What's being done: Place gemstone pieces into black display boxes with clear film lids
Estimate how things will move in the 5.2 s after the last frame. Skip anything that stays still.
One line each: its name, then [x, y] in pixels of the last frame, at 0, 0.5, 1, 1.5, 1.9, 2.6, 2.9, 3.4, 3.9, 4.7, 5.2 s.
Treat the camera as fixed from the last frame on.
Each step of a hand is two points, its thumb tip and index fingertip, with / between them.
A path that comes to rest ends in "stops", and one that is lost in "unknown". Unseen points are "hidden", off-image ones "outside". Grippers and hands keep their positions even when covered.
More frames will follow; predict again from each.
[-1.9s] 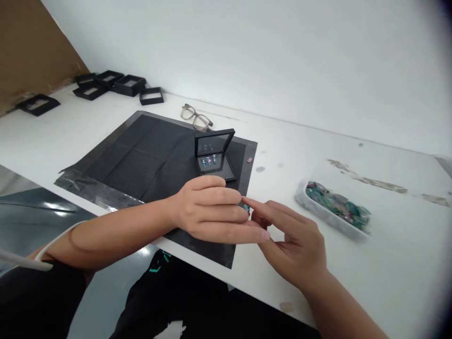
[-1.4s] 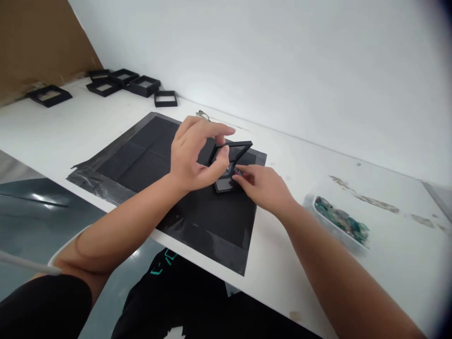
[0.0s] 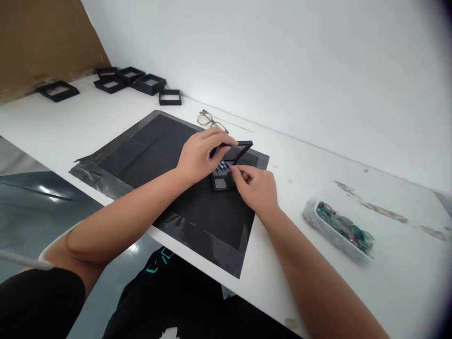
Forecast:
clear plastic tub of green gemstone pieces: [341, 231] [341, 231] [264, 216] [260, 217] [260, 218] [273, 220] [273, 220] [273, 220] [275, 217] [312, 204] [312, 204]
green and silver glitter gemstone piece: hidden hidden hidden hidden [269, 212] [324, 221] [294, 236] [288, 257] [275, 239] [288, 248] [284, 236]
left hand: [227, 145]/[236, 142] [261, 205]/[272, 203] [277, 258]/[260, 229] [273, 265]/[259, 237] [272, 266]/[260, 239] [284, 241]/[294, 214] [289, 241]/[296, 223] [282, 258]/[279, 247] [268, 231]/[270, 237] [283, 246]/[274, 239] [277, 255]/[273, 241]
right hand: [233, 165]/[229, 172] [394, 230]/[398, 230] [316, 195]/[310, 184] [272, 207]/[272, 216] [274, 207]/[269, 211] [325, 219]/[321, 236] [291, 236]/[291, 247] [278, 259]/[282, 259] [271, 248]/[266, 249] [290, 258]/[290, 233] [274, 249]/[275, 231]

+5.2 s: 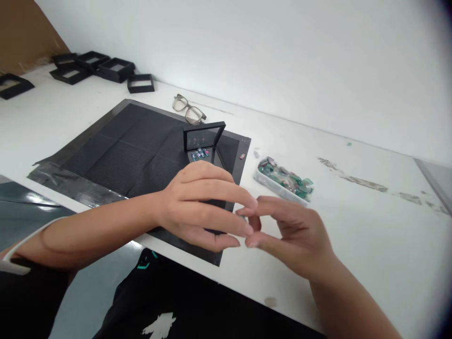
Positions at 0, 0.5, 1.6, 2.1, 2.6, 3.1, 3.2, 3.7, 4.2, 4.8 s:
clear plastic tub of green gemstone pieces: [284, 182] [284, 182] [284, 182] [284, 182] [279, 184] [261, 216] stops
green and silver glitter gemstone piece: [246, 221] [215, 154] [210, 154] [207, 150] stops
left hand: [241, 242]/[235, 229] [161, 225]/[199, 196] [237, 232]/[220, 220] [232, 230]/[215, 220] [238, 224]/[230, 214] [238, 247]/[229, 230] [237, 248]/[234, 229] [238, 234]/[238, 226] [238, 233]/[237, 229] [238, 233]/[234, 226]
right hand: [241, 236]/[241, 218] [214, 158]/[217, 154] [240, 158]/[236, 153] [215, 158]/[209, 151] [283, 198]/[283, 188] [285, 256]/[276, 234] [296, 240]/[286, 225] [249, 223]/[244, 227] [258, 215]/[254, 215] [259, 202]/[256, 204]

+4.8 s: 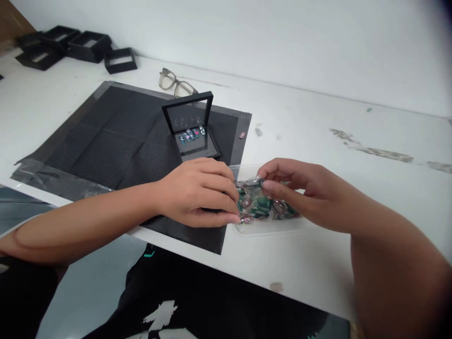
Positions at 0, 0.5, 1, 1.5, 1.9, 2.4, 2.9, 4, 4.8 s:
green oval gemstone piece: [256, 181] [264, 181] [278, 171] [269, 178] [284, 166] [246, 207] hidden hidden hidden
left hand: [238, 221]/[233, 213] [239, 222]/[235, 213] [241, 215]/[241, 207] [241, 212]/[241, 204] [241, 213]/[241, 205] [242, 228]/[234, 211] [243, 231]/[240, 211] [189, 164]/[188, 163] [191, 156]/[188, 148]
right hand: [262, 184]/[258, 187] [266, 176]/[257, 180] [278, 168]/[274, 166] [267, 170]/[259, 176] [280, 162]/[277, 164] [255, 215]/[253, 220] [256, 205]/[253, 208] [261, 182]/[255, 181] [276, 168]/[266, 169]

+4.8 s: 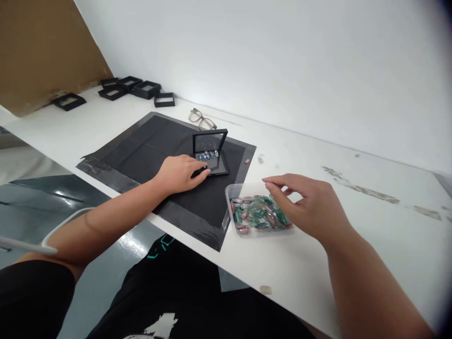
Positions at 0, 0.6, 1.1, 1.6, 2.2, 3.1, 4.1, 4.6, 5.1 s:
clear plastic tub of green gemstone pieces: [259, 211] [259, 211] hidden hidden [292, 181] stops
teal oval gemstone piece: hidden hidden hidden hidden hidden hidden hidden [279, 188] [280, 247]
left hand: [207, 170]/[205, 164] [222, 191]/[223, 183] unknown
right hand: [270, 185]/[263, 186] [315, 185]/[308, 183] [296, 221]/[338, 239] [292, 217]/[338, 235] [285, 212]/[327, 228] [278, 210]/[314, 227] [320, 196]/[336, 211] [341, 178]/[350, 185] [279, 254]/[285, 248]

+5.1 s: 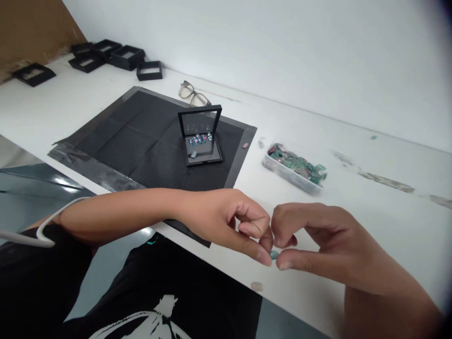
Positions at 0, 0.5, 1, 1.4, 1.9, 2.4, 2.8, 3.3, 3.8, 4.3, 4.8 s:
teal oval gemstone piece: [275, 254] [282, 248] [294, 244] [283, 242] [273, 212] [267, 194] [213, 145] [204, 153] [204, 153] [204, 152] [197, 152]
left hand: [263, 268]/[236, 224] [276, 265]/[248, 218] [280, 254]/[276, 219] [293, 231]/[261, 210] [277, 238]/[259, 210] [265, 314]/[239, 254] [219, 263]/[205, 229] [238, 215]/[206, 209] [237, 219]/[205, 212] [232, 221]/[204, 208] [228, 211]/[201, 206]
right hand: [273, 261]/[281, 253] [275, 253]/[279, 249] [290, 260]/[293, 235] [271, 249]/[286, 239] [261, 245]/[268, 233] [265, 200]/[265, 193] [211, 150]/[212, 147] [203, 156]/[205, 151] [206, 153]/[204, 153] [207, 152]/[204, 152] [199, 151]/[199, 157]

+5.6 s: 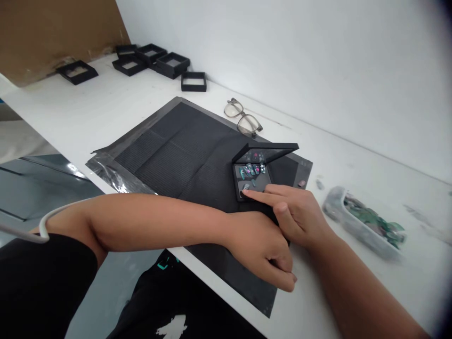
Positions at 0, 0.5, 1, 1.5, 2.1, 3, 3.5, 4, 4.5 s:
right hand: [273, 201]/[244, 193] [264, 193]/[252, 187] [256, 191]/[250, 185] [248, 188]/[250, 183] [255, 187]/[254, 173] [260, 186]/[255, 178] [260, 186]/[254, 180] stops

